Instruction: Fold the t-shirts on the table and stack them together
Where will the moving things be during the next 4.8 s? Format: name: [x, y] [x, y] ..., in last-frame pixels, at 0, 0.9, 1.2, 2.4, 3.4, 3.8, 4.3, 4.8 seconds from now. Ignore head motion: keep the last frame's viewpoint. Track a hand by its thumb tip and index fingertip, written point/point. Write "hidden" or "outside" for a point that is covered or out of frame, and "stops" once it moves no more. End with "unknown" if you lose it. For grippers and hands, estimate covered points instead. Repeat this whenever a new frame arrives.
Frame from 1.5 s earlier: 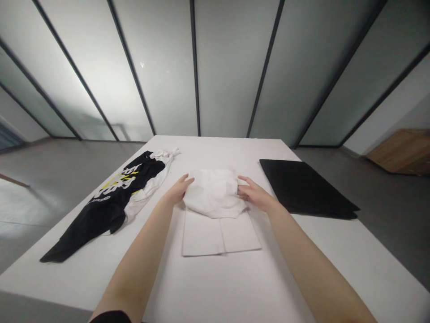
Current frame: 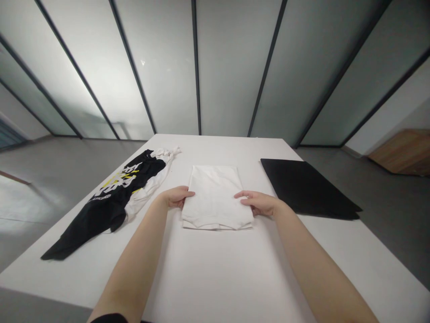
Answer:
folded white t-shirt: [216, 197] [218, 196] [218, 187] [223, 236] [224, 254] stops
left hand: [198, 195]/[198, 194] [198, 200]/[199, 190] [197, 188]/[193, 178] [215, 192]/[217, 189] [203, 192]/[199, 183] [212, 198]/[212, 193] [216, 195]/[214, 197] [203, 194]/[194, 198]
right hand: [239, 204]/[235, 198] [238, 200]/[234, 195] [239, 190]/[237, 182] [225, 198]/[224, 193] [233, 196]/[234, 188] [234, 197]/[235, 195] [229, 193]/[229, 188] [237, 196]/[240, 196]

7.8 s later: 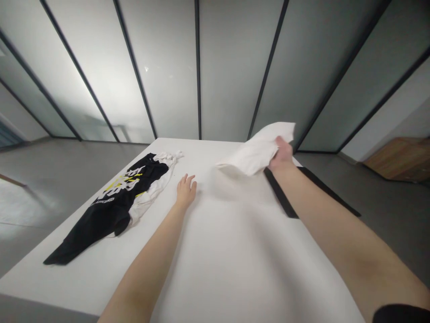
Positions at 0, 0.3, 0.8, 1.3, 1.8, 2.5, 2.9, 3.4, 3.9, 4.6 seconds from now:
folded white t-shirt: [257, 153] [309, 185] [309, 188] [310, 192] stops
black t-shirt with white and yellow print: [115, 202] [115, 202] [115, 202] [115, 202] [115, 202] [115, 203] [183, 171] [212, 218] [222, 215] [226, 207]
left hand: [194, 182]/[195, 176] [198, 185]/[198, 181] [199, 189]/[198, 185] [199, 190]/[199, 186] [173, 177]/[173, 176] [158, 173]/[148, 164] [191, 160]/[171, 132] [257, 247]/[261, 220] [227, 183]/[224, 190] [197, 168]/[195, 177]
right hand: [275, 136]/[269, 131] [338, 178]/[313, 168] [302, 203]/[298, 198] [280, 205]/[283, 195] [270, 208]/[265, 202] [260, 217]/[253, 212] [260, 217]/[253, 210] [260, 225]/[253, 216] [259, 216]/[259, 212] [286, 197]/[290, 197]

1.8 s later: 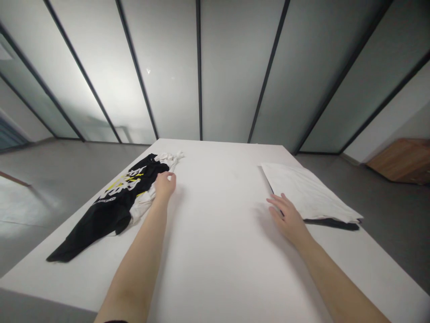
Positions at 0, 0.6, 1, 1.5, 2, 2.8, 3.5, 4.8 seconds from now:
black t-shirt with white and yellow print: [116, 202] [116, 203] [182, 170] [212, 217] [220, 214] [225, 207] [238, 248] [222, 192]
left hand: [174, 177]/[173, 176] [158, 174]/[149, 165] [190, 160]/[171, 132] [256, 247]/[261, 221] [227, 183]/[223, 190] [197, 168]/[195, 177] [246, 221]/[242, 208] [171, 161]/[175, 160]
right hand: [269, 209]/[264, 203] [259, 218]/[253, 213] [259, 217]/[252, 210] [260, 225]/[253, 217] [258, 216]/[258, 212] [285, 198]/[290, 198] [257, 222]/[261, 212] [311, 196]/[307, 195]

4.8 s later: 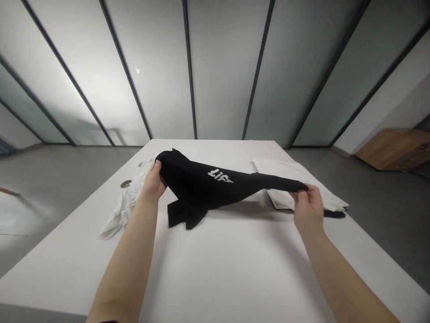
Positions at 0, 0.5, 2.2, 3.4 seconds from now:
black t-shirt with white and yellow print: [212, 188] [220, 219] [245, 227] [215, 239]
left hand: [161, 161]/[165, 160] [212, 198]/[204, 185] [146, 175]/[156, 175] [151, 166]/[158, 173]
right hand: [299, 187]/[296, 187] [248, 220]/[246, 204] [301, 201]/[298, 198] [267, 180]/[255, 183]

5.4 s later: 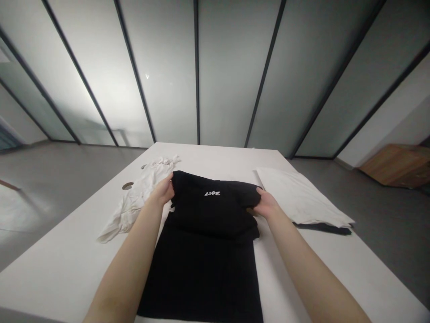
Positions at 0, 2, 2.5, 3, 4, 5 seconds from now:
black t-shirt with white and yellow print: [212, 238] [214, 211] [213, 207] [211, 206] [211, 195] [214, 202]
left hand: [174, 173]/[182, 174] [188, 176]/[186, 171] [192, 195]/[188, 187] [177, 192]/[178, 184] [202, 191]/[201, 182] [171, 241]/[169, 248]
right hand: [251, 188]/[244, 184] [240, 191]/[242, 185] [243, 208]/[239, 199] [270, 204]/[267, 198] [253, 212]/[240, 203] [265, 247]/[260, 245]

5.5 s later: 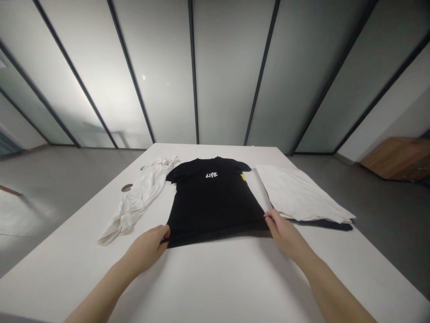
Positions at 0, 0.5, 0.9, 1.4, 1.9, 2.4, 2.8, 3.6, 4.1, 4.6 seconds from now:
black t-shirt with white and yellow print: [214, 199] [212, 194] [211, 193] [213, 216] [207, 186] [210, 166] [211, 181] [211, 191] [212, 244] [211, 258]
left hand: [163, 243]/[166, 244] [156, 219]/[158, 215] [159, 210]/[156, 209] [150, 250]/[149, 243] [160, 165]/[162, 160] [165, 179]/[172, 171] [168, 201]/[173, 189] [177, 203]/[177, 197] [175, 196]/[170, 195] [169, 209]/[173, 211]
right hand: [265, 218]/[265, 222] [268, 220]/[271, 220] [273, 211]/[269, 205] [294, 282]/[280, 269] [259, 160]/[254, 163] [252, 178]/[243, 173] [257, 197]/[249, 193] [245, 199]/[246, 202] [243, 196]/[248, 200] [253, 215]/[263, 222]

